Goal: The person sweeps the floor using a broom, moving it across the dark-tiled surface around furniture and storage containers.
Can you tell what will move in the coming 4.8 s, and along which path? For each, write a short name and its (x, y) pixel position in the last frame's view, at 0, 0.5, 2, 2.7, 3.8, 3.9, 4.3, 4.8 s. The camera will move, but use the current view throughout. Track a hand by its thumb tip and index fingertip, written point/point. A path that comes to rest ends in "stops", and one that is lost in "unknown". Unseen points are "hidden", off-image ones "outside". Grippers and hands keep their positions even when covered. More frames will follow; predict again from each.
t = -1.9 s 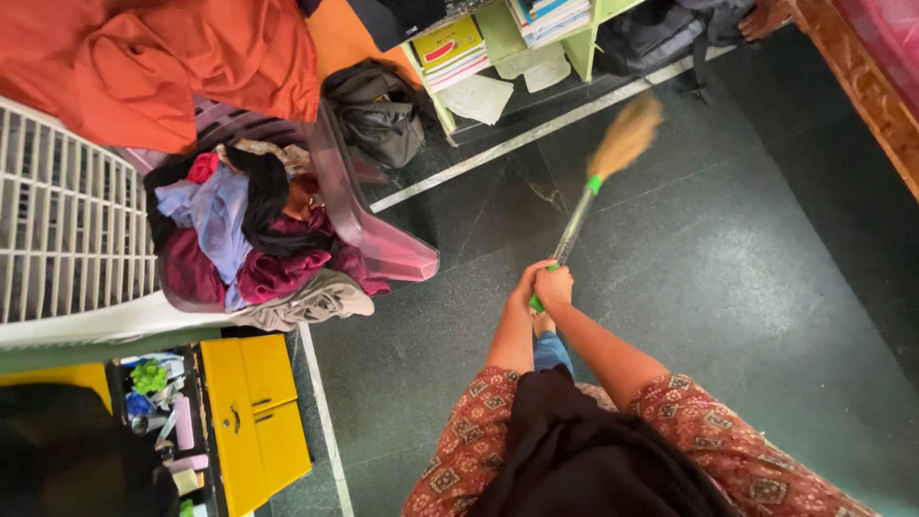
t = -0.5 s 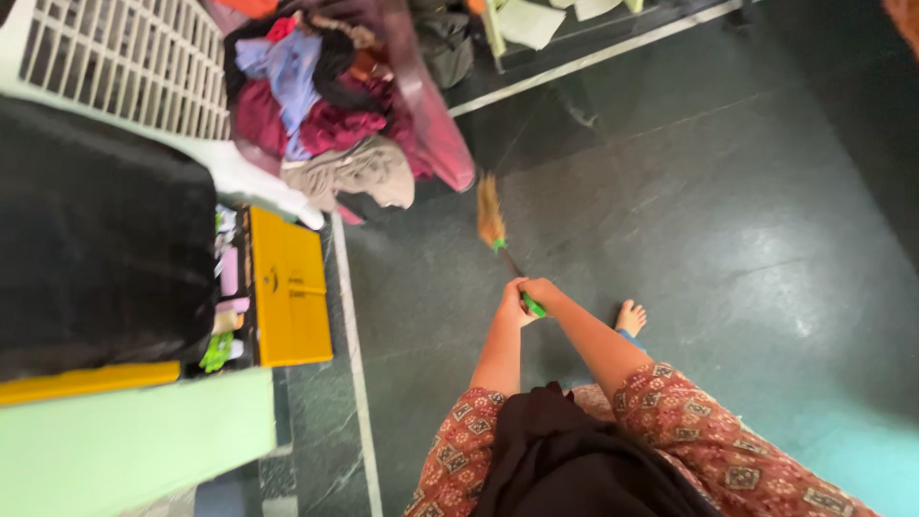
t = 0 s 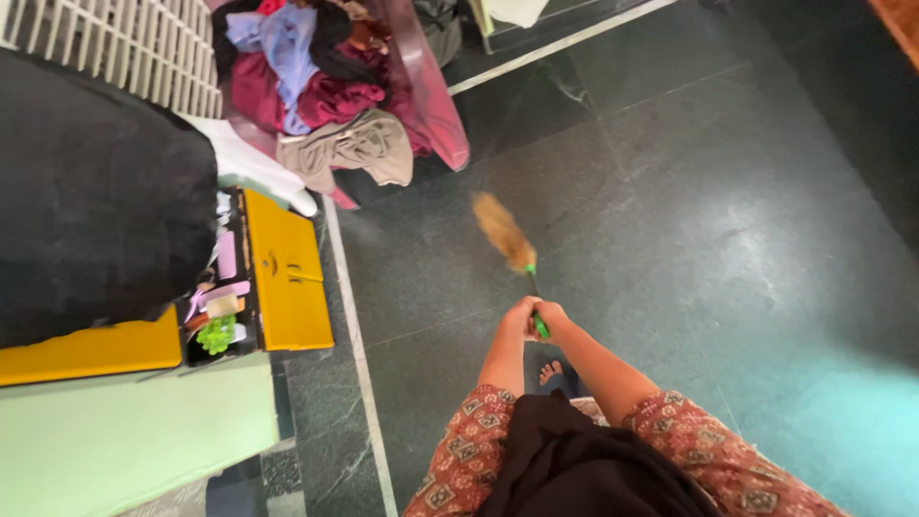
grass broom with green handle: (528, 267) (566, 291) outside (435, 460) outside outside outside outside
left hand: (553, 302)/(558, 316) (571, 351)/(576, 360) (369, 499)/(374, 495) (434, 500)/(439, 512) outside outside outside outside
right hand: (526, 305)/(523, 314) (554, 359)/(555, 367) outside (426, 503)/(425, 509) outside outside outside outside

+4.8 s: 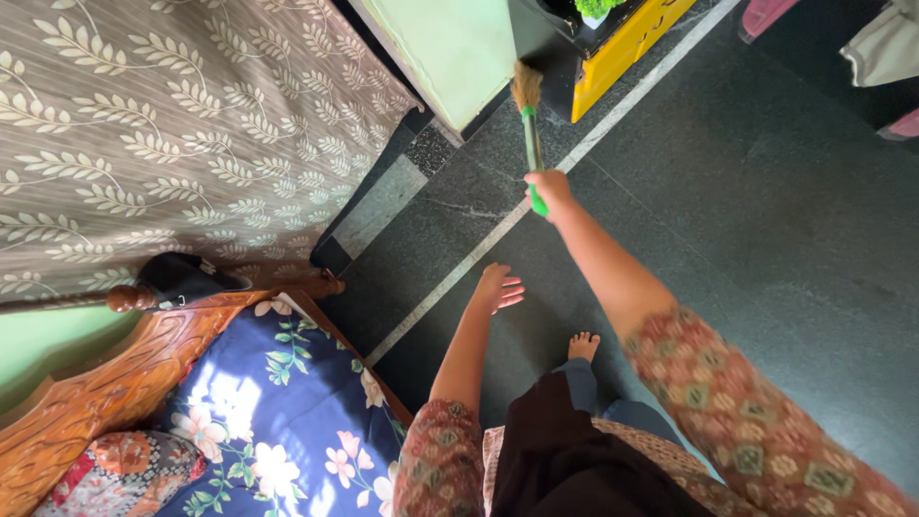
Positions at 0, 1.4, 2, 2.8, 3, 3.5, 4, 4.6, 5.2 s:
grass broom with green handle: (528, 121) (489, 53) (515, 66) (500, 101) (504, 86) (453, 146) (484, 154) (476, 155) (415, 154)
left hand: (508, 263)/(501, 262) (455, 176)/(462, 181) (440, 165)/(444, 170) (435, 176)/(442, 181) (456, 184)/(463, 188) (483, 159)/(500, 175) (479, 174)/(494, 189) (439, 188)/(451, 200) (451, 184)/(461, 193)
right hand: (524, 175)/(527, 182) (444, 175)/(459, 165) (493, 142)/(506, 140) (521, 194)/(527, 189) (504, 183)/(516, 176) (497, 218)/(498, 213) (492, 208)/(485, 201) (469, 199)/(470, 201) (442, 228)/(464, 212)

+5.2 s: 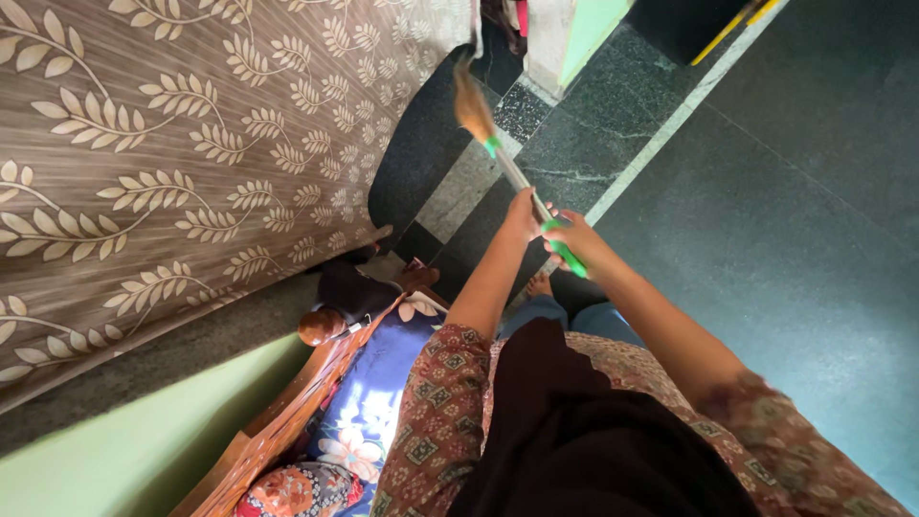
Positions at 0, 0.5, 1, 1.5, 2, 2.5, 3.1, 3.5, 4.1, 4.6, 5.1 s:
grass broom with green handle: (497, 152) (628, 197) (615, 107) (779, 206) outside (856, 98) outside outside (829, 229) outside (796, 171)
left hand: (535, 179)/(543, 186) (562, 201)/(566, 209) (590, 196)/(592, 200) (656, 177)/(656, 182) (816, 153)/(808, 156) (843, 148)/(836, 166) (876, 177)/(856, 179) (905, 197)/(871, 205) (813, 237)/(792, 225) (832, 235)/(816, 221) (758, 214)/(741, 219)
right hand: (548, 236)/(563, 213) (628, 258)/(627, 262) (630, 198)/(629, 201) (774, 272)/(764, 278) outside (835, 179)/(821, 189) outside outside (803, 288)/(796, 303) outside (770, 270)/(762, 274)

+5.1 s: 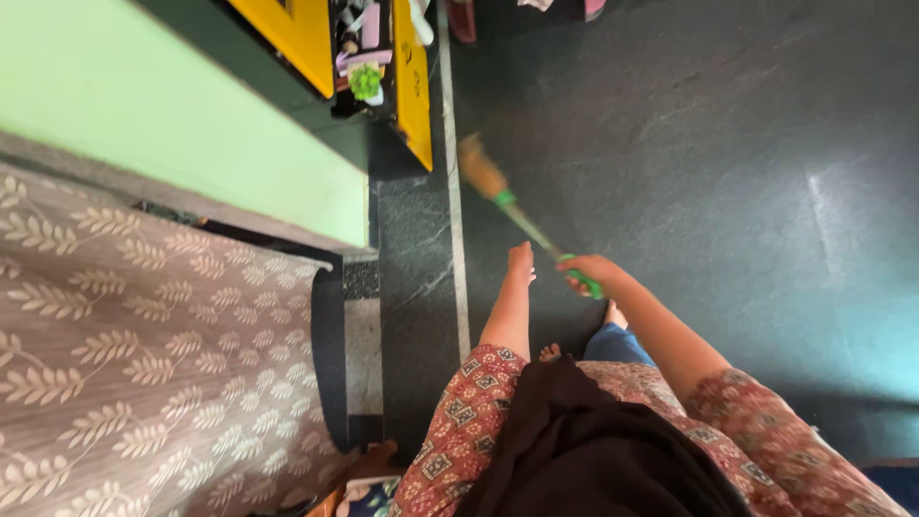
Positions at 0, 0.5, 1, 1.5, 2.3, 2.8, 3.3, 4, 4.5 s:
grass broom with green handle: (508, 204) (523, 274) (774, 220) (557, 148) (711, 237) (589, 209) (433, 316) (776, 289) (564, 196)
left hand: (529, 236)/(530, 242) (520, 260)/(519, 271) (559, 244)/(558, 257) (568, 198)/(571, 212) (510, 274)/(511, 279) (504, 269)/(506, 275) (463, 309)/(467, 316) (535, 298)/(543, 307) (552, 240)/(557, 251)
right hand: (559, 267)/(561, 272) (571, 316)/(580, 326) (752, 264)/(755, 274) (598, 213)/(599, 220) (702, 270)/(706, 278) (590, 284)/(596, 291) (492, 357)/(498, 355) (748, 332)/(759, 341) (611, 238)/(623, 243)

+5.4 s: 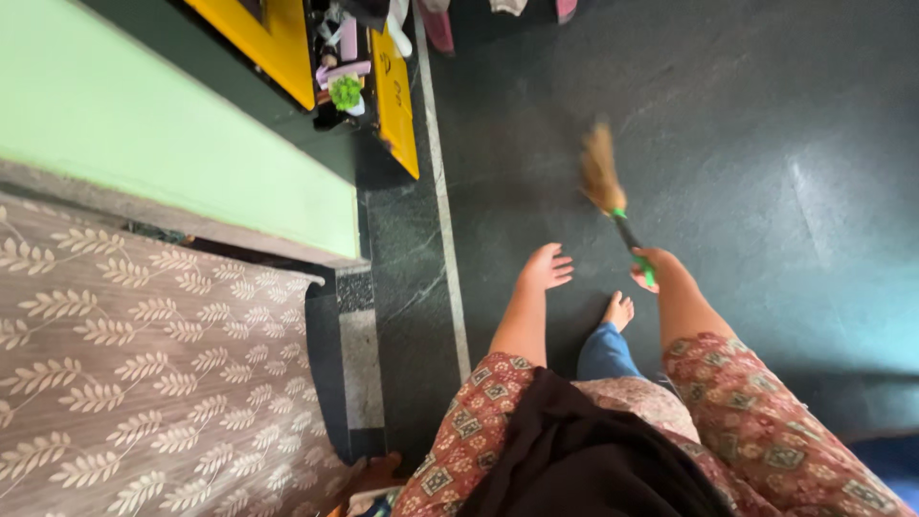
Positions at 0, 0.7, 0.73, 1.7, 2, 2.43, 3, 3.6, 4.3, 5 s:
grass broom with green handle: (619, 217) (520, 124) (513, 130) (700, 39) (556, 31) (565, 38) (822, 21) outside outside outside
left hand: (565, 241)/(567, 249) (546, 170)/(568, 176) (547, 171)/(565, 178) (579, 105)/(582, 114) (583, 76)/(593, 85) (609, 48)/(618, 63) (657, 15)/(652, 36) outside outside outside
right hand: (626, 245)/(632, 261) (557, 194)/(558, 197) (555, 195)/(558, 200) (650, 109)/(653, 117) (590, 82)/(593, 97) (606, 63)/(610, 68) (787, 65)/(795, 71) outside outside outside

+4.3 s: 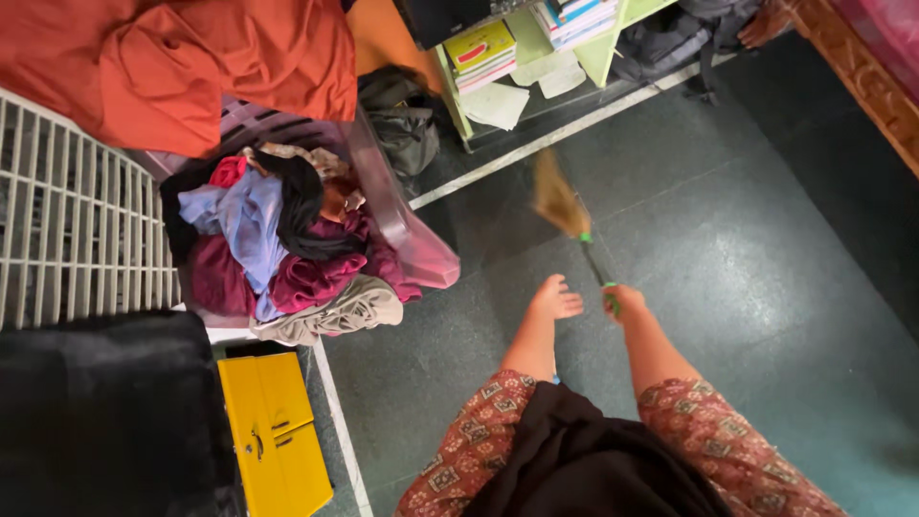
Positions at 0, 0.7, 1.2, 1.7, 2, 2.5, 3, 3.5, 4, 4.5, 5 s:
grass broom with green handle: (584, 240) (550, 153) (670, 139) (844, 153) (696, 147) (762, 92) (836, 148) (522, 144) (592, 190) (664, 154) (541, 237)
left hand: (567, 268)/(573, 282) (564, 207)/(579, 217) (634, 183)/(633, 202) (637, 196)/(633, 207) (644, 189)/(640, 198) (588, 203)/(587, 208) (600, 199)/(598, 203) (555, 166)/(575, 167) (593, 216)/(612, 218) (634, 229)/(635, 230) (600, 243)/(598, 241)
right hand: (599, 281)/(604, 287) (569, 213)/(570, 221) (693, 186)/(696, 189) (757, 209)/(761, 216) (697, 211)/(702, 218) (733, 144)/(741, 154) (745, 198)/(750, 203) (561, 160)/(565, 168) (606, 230)/(603, 242) (638, 235)/(641, 235) (585, 263)/(592, 274)

